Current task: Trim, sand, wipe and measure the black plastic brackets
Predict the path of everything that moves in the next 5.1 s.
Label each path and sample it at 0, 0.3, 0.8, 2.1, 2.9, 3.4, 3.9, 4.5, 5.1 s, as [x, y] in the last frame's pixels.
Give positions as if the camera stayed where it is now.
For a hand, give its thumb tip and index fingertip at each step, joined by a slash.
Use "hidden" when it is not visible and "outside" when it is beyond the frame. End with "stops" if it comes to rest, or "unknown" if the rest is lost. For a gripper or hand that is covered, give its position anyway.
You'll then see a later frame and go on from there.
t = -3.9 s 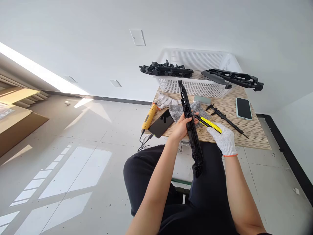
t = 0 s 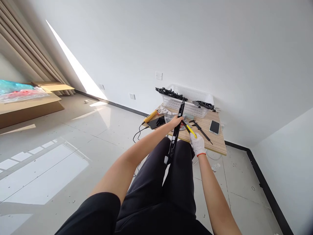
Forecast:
long black plastic bracket: [177, 130] [176, 128] [178, 121] [174, 129] stops
yellow and black utility knife: [189, 129] [189, 128] [191, 128] [195, 126] stops
left hand: [186, 119]/[182, 118] [185, 119]/[181, 118] [181, 115]/[180, 119] [183, 123]/[181, 127] stops
right hand: [191, 132]/[189, 135] [190, 131]/[189, 135] [192, 126]/[193, 128] [197, 122]/[197, 122] [198, 123]/[196, 122] [197, 123]/[196, 122] [198, 123]/[196, 122] [197, 123]/[196, 122] [202, 124]/[197, 123]

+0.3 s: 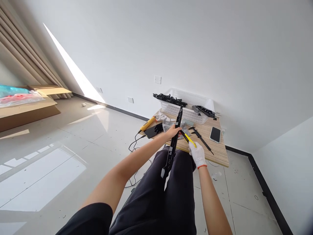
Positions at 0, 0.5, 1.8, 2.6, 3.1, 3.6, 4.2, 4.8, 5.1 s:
long black plastic bracket: [175, 138] [176, 131] [172, 139] stops
yellow and black utility knife: [188, 138] [190, 137] [195, 137] stops
left hand: [184, 128]/[180, 128] [180, 124]/[179, 128] [182, 133]/[180, 137] [181, 134]/[181, 136] [181, 136]/[181, 136] [181, 136]/[181, 135] stops
right hand: [189, 142]/[188, 146] [192, 136]/[192, 137] [197, 133]/[197, 132] [198, 133]/[196, 132] [197, 133]/[196, 132] [198, 133]/[196, 132] [197, 133]/[196, 132] [202, 134]/[197, 133] [201, 133]/[197, 132]

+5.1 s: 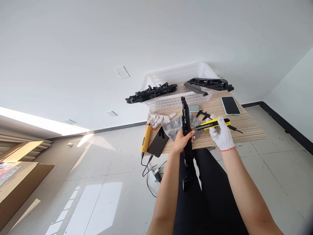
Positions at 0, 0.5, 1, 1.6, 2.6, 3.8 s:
right hand: [219, 116]/[212, 116] [216, 118]/[215, 119] [214, 120]/[216, 120] [206, 123]/[211, 118] [207, 121]/[222, 113] [209, 120]/[225, 112]

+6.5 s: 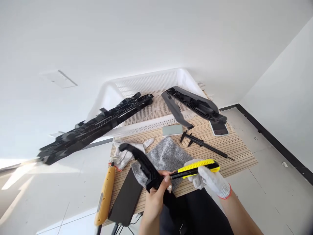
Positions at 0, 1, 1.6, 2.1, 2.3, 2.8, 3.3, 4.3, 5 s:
long black plastic bracket: [159, 185] [173, 178] [159, 189] [164, 192] [166, 192] [157, 190] [154, 190] [155, 189] [159, 188]
yellow and black utility knife: [196, 169] [209, 163] [198, 164] [193, 170] [193, 180] [195, 159] [192, 175] [187, 169] [186, 165]
left hand: [167, 175]/[166, 175] [177, 183]/[181, 178] [166, 175]/[168, 167] [164, 171]/[165, 163] [169, 171]/[169, 162] [153, 177]/[147, 169] [150, 177]/[156, 168] [148, 174]/[154, 165] [156, 182]/[154, 163]
right hand: [197, 167]/[185, 166] [201, 162]/[211, 161] [201, 165]/[202, 164] [203, 185]/[190, 163] [192, 185]/[187, 177] [196, 168]/[195, 160] [190, 182]/[189, 168] [187, 179]/[188, 166] [185, 173]/[188, 162]

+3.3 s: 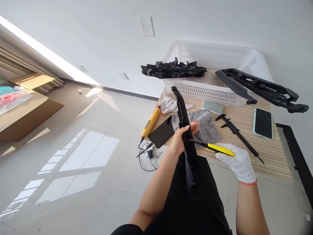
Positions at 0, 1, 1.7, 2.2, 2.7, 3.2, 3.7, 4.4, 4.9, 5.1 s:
long black plastic bracket: [187, 137] [186, 138] [189, 139] [192, 138] [191, 134] [191, 131] [189, 130] [193, 136] stops
yellow and black utility knife: [216, 148] [213, 142] [213, 140] [214, 139] [215, 140] [215, 141] [216, 141] [218, 142] [220, 145] [220, 145]
left hand: [189, 126]/[194, 125] [187, 124]/[192, 122] [189, 133]/[192, 121] [194, 131]/[191, 119] [192, 128]/[187, 117] [190, 125]/[190, 121] [189, 123]/[189, 121] [194, 127]/[192, 120] [196, 132]/[187, 117] [195, 132]/[188, 117]
right hand: [213, 151]/[214, 143] [212, 148]/[214, 142] [211, 144]/[214, 140] [212, 142]/[215, 139] [212, 144]/[216, 140] [213, 145]/[216, 139] [214, 144]/[216, 140] [216, 145]/[218, 141] [218, 149]/[220, 144] [218, 148]/[220, 143]

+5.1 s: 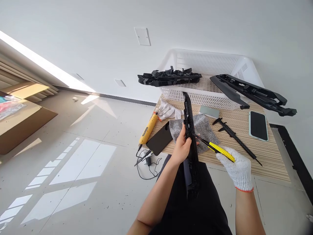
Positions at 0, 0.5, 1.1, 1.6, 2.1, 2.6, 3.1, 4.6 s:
yellow and black utility knife: [218, 149] [218, 150] [217, 151] [214, 146] [214, 145] [214, 144] [216, 144] [214, 141]
left hand: [193, 137]/[185, 122] [194, 135]/[186, 121] [192, 134]/[183, 121] [191, 131]/[189, 126] [192, 129]/[189, 127] [191, 130]/[187, 127] [192, 132]/[187, 129] [189, 125]/[190, 130]
right hand: [217, 153]/[218, 147] [216, 153]/[218, 148] [215, 154]/[217, 148] [216, 149]/[212, 145] [216, 148]/[213, 144] [216, 147]/[213, 142] [216, 148]/[214, 142] [213, 146]/[214, 139]

